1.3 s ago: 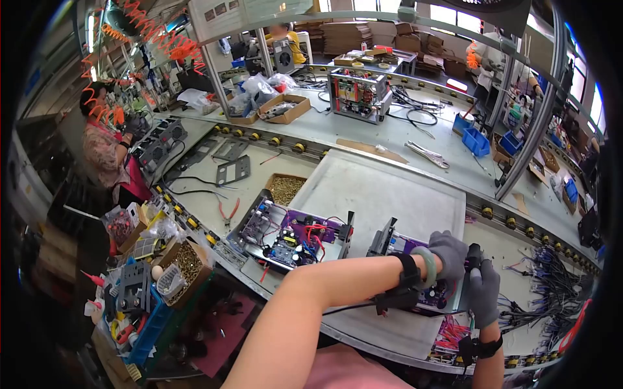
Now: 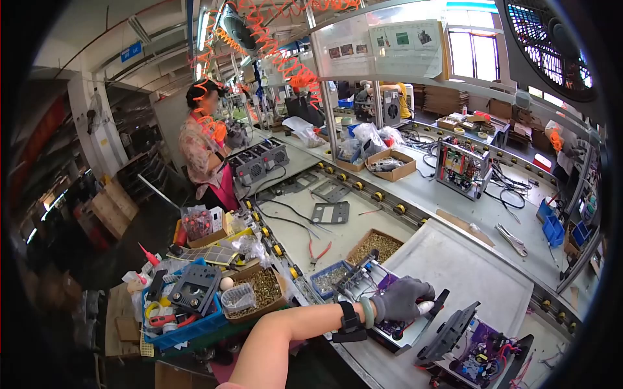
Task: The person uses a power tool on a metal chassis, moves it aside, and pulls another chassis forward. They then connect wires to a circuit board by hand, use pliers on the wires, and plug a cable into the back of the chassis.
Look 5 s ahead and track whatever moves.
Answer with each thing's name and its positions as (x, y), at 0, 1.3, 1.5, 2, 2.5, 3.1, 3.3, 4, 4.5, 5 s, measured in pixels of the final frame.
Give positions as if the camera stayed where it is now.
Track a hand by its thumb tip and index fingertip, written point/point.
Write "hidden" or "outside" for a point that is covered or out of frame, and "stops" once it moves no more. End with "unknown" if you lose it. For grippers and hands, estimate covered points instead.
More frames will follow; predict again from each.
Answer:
metal chassis with purple circuit board: (385, 301) (409, 317) (414, 324) (411, 321) (396, 311) (395, 309) (396, 307) (392, 313) stops
black power cable: hidden hidden hidden hidden (474, 386) (470, 379) (469, 369) (450, 348) (449, 352) (443, 347)
left hand: (429, 306)/(430, 296) (431, 309)/(427, 303) (437, 313)/(438, 302) (431, 311)/(438, 298) (423, 286)/(430, 280) (419, 342)/(431, 330) (420, 341)/(427, 333) (392, 321)/(392, 316) (434, 306)/(438, 302) (442, 312)/(442, 310)

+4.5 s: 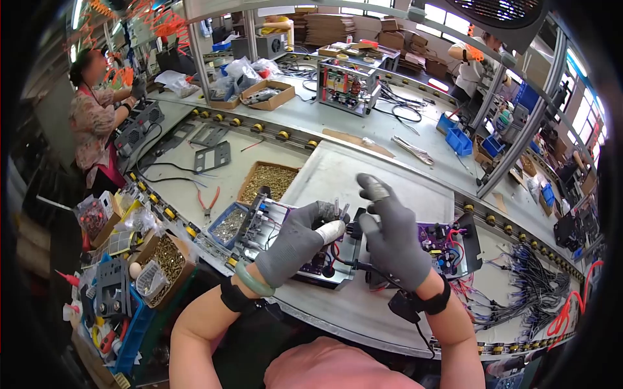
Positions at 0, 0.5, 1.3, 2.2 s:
black power cable: (382, 273) (373, 268) (421, 295) (422, 292)
left hand: (342, 226)/(346, 220) (355, 230)/(354, 228) (339, 235)/(332, 236) (341, 235)/(336, 234)
right hand: (365, 219)/(356, 187) (362, 236)/(361, 227) (356, 247)/(366, 221) (357, 245)/(366, 219)

